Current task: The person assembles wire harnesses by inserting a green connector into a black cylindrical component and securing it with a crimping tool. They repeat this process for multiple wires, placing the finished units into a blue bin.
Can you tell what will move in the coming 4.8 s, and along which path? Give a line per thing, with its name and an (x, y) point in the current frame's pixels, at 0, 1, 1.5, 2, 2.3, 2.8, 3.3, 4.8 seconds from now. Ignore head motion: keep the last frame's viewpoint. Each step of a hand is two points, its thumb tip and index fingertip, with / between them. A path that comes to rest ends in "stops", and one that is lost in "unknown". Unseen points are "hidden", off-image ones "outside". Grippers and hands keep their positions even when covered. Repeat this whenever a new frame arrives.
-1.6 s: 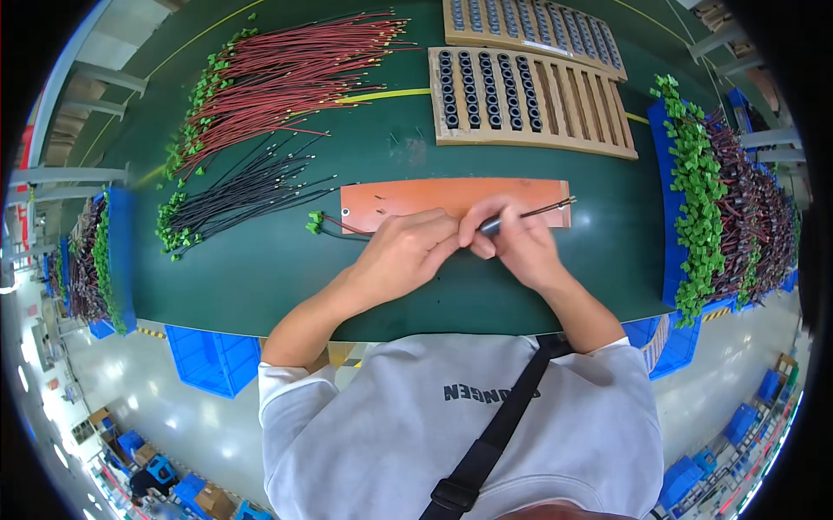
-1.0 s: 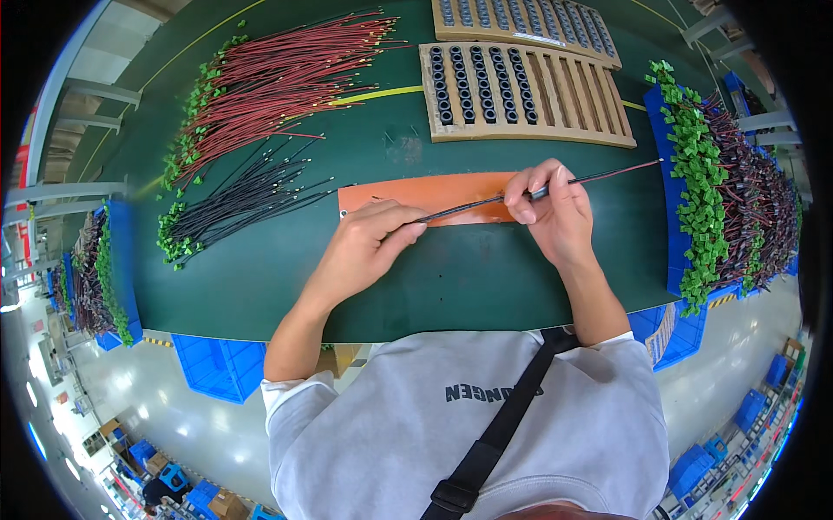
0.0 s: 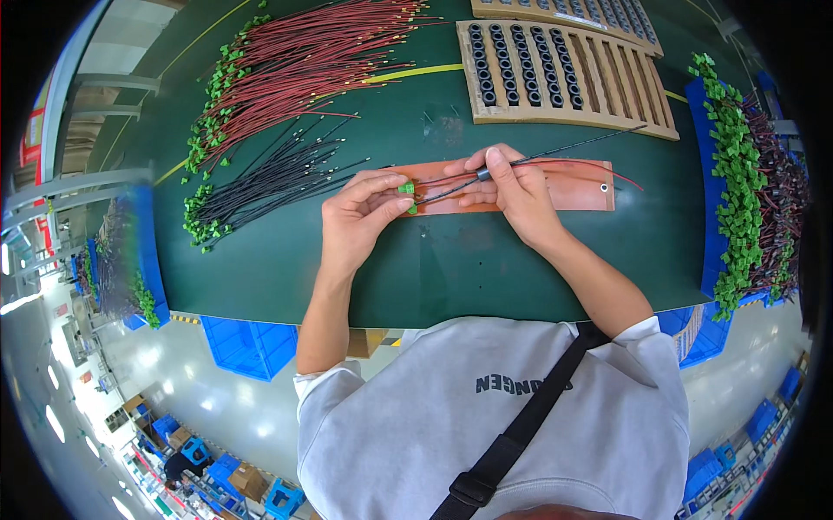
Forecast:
red and black wire harness with ferrite core and green connectors: (484, 173) (476, 179) (477, 176) (470, 197) (465, 189) stops
left hand: (401, 197)/(403, 179) (403, 207)/(401, 194) (411, 202)/(407, 178) (444, 207)/(469, 180) (348, 153)/(357, 122) (408, 195)/(403, 183) (433, 191)/(426, 183) (436, 207)/(430, 209)
right hand: (492, 150)/(469, 170) (485, 155)/(463, 173) (478, 167)/(458, 172) (455, 200)/(453, 181) (457, 201)/(462, 194) (465, 163)/(467, 173) (466, 160)/(466, 172) (468, 155)/(466, 167)

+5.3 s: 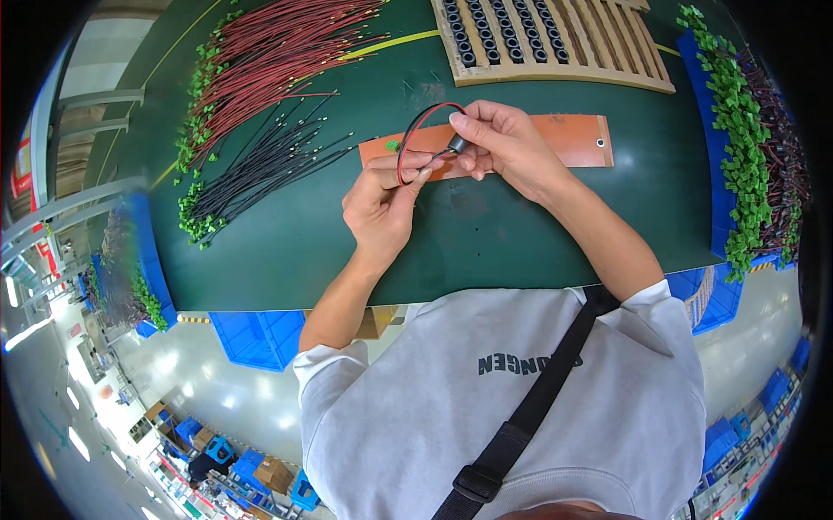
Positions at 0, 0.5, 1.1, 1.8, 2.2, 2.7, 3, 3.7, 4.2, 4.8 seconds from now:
red and black wire harness with ferrite core and green connectors: (453, 146) (451, 146) (448, 148) (450, 155) (450, 157) (455, 156) (457, 153) (454, 169) (451, 155) (487, 149)
left hand: (422, 173)/(416, 178) (423, 179)/(417, 181) (451, 167)/(441, 160) (465, 180)/(450, 120) (462, 175)/(450, 137) (451, 164)/(447, 134) (461, 166)/(446, 111) (432, 154)/(430, 139) (442, 161)/(435, 115) (502, 141)/(514, 146)
right hand: (455, 118)/(451, 130) (455, 120)/(449, 132) (457, 132)/(450, 137) (467, 138)/(451, 138) (466, 146)/(455, 145) (477, 134)/(470, 133) (482, 130)/(474, 131) (476, 140)/(464, 145) (490, 128)/(476, 127) (567, 126)/(553, 118)

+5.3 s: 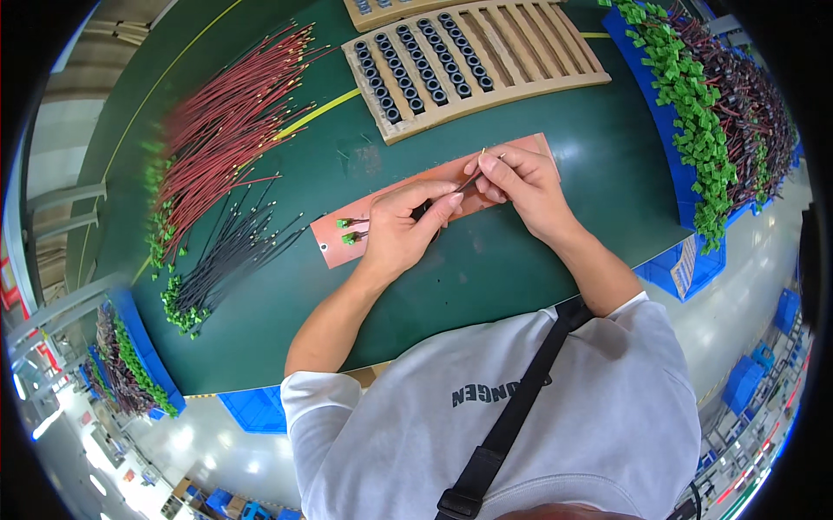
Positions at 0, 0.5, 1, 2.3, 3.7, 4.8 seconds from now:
left hand: (453, 198)/(459, 189) (448, 194)/(455, 192) (450, 198)/(457, 198) (447, 198)/(454, 199) (421, 227)/(414, 213) (423, 207)/(416, 200)
right hand: (483, 165)/(469, 172) (470, 181)/(461, 180) (474, 170)/(462, 185) (470, 182)/(458, 181) (481, 169)/(493, 173) (481, 177)/(490, 178)

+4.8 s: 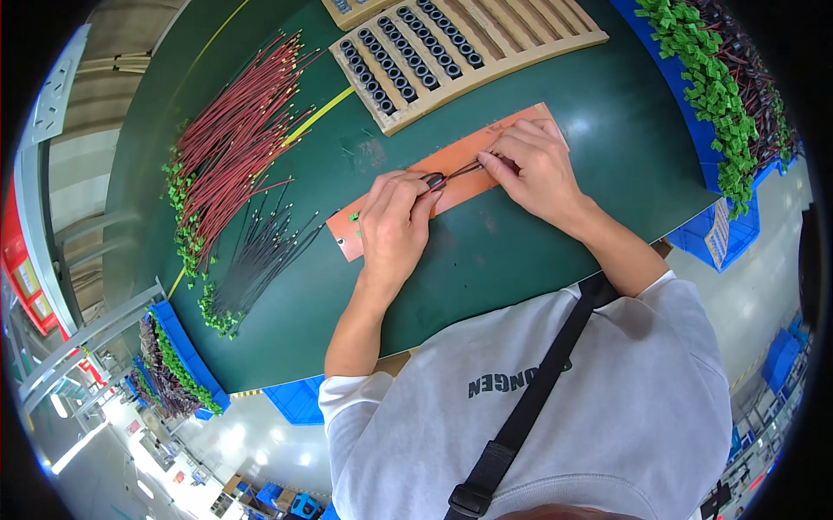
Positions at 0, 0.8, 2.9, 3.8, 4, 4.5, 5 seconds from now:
red and black wire harness with ferrite core and green connectors: (433, 182) (458, 172) (462, 170) (462, 170) (463, 169) (462, 163) (464, 158)
left hand: (433, 192)/(424, 187) (466, 175)/(451, 149) (445, 182)/(449, 179) (464, 178)/(452, 173) (469, 177)/(460, 158) (506, 146)/(502, 149) (508, 132)/(509, 147)
right hand: (487, 156)/(498, 156) (491, 151)/(506, 152) (484, 156)/(501, 157) (502, 143)/(521, 147) (525, 128)/(544, 138) (521, 130)/(534, 137) (518, 120)/(529, 129)

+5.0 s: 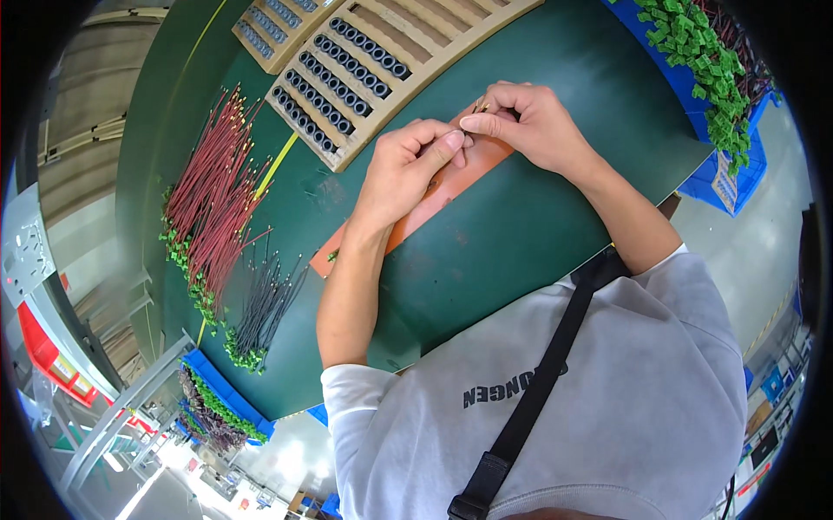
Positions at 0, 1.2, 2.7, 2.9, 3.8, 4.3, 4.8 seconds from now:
red and black wire harness with ferrite core and green connectors: (419, 175) (418, 188) (412, 195) (402, 188) (412, 196) (402, 204) (406, 203)
left hand: (458, 137)/(464, 151) (432, 198)/(415, 166) (426, 200)/(412, 171) (418, 194)/(407, 169) (428, 201)/(420, 182) (412, 210)/(408, 190) (413, 206)/(409, 189)
right hand: (464, 121)/(482, 125) (461, 123)/(483, 127) (441, 136)/(439, 152) (439, 148)/(438, 151) (457, 159)/(456, 166) (441, 140)/(434, 162) (441, 147)/(433, 163)

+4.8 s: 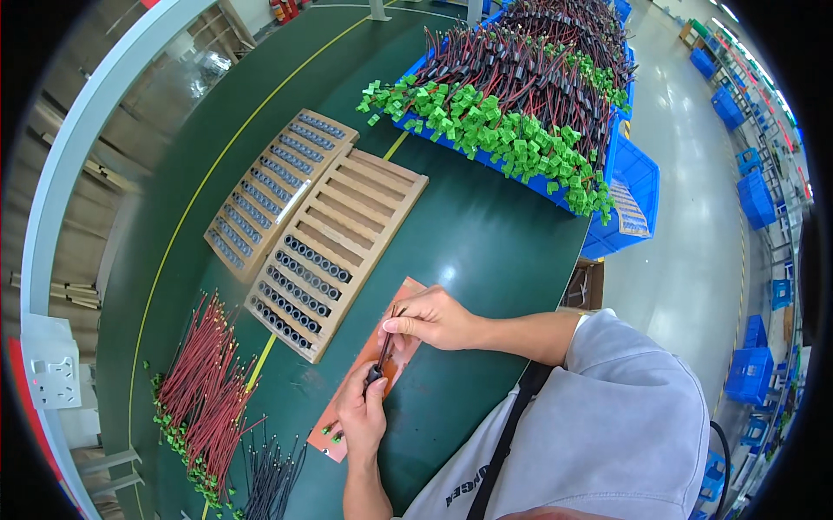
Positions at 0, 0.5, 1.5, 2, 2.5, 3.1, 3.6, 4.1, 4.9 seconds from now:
red and black wire harness with ferrite core and green connectors: (374, 374) (377, 375) (381, 366) (397, 344) (558, 79) (500, 61) (486, 76) hidden hidden
left hand: (379, 377)/(373, 364) (380, 378)/(375, 367) (376, 404)/(374, 392) (405, 414)/(410, 391) (410, 385)/(401, 368) (417, 382)/(414, 374) (420, 383)/(419, 377) (424, 388)/(421, 379) (241, 467)/(233, 456)
right hand: (386, 326)/(384, 339) (386, 326)/(385, 340) (382, 346)/(372, 351) (389, 318)/(378, 319) (575, 19)/(549, 10) (482, 40)/(489, 33) (483, 69)/(482, 56) (334, 231)/(332, 218) (354, 253)/(352, 241)

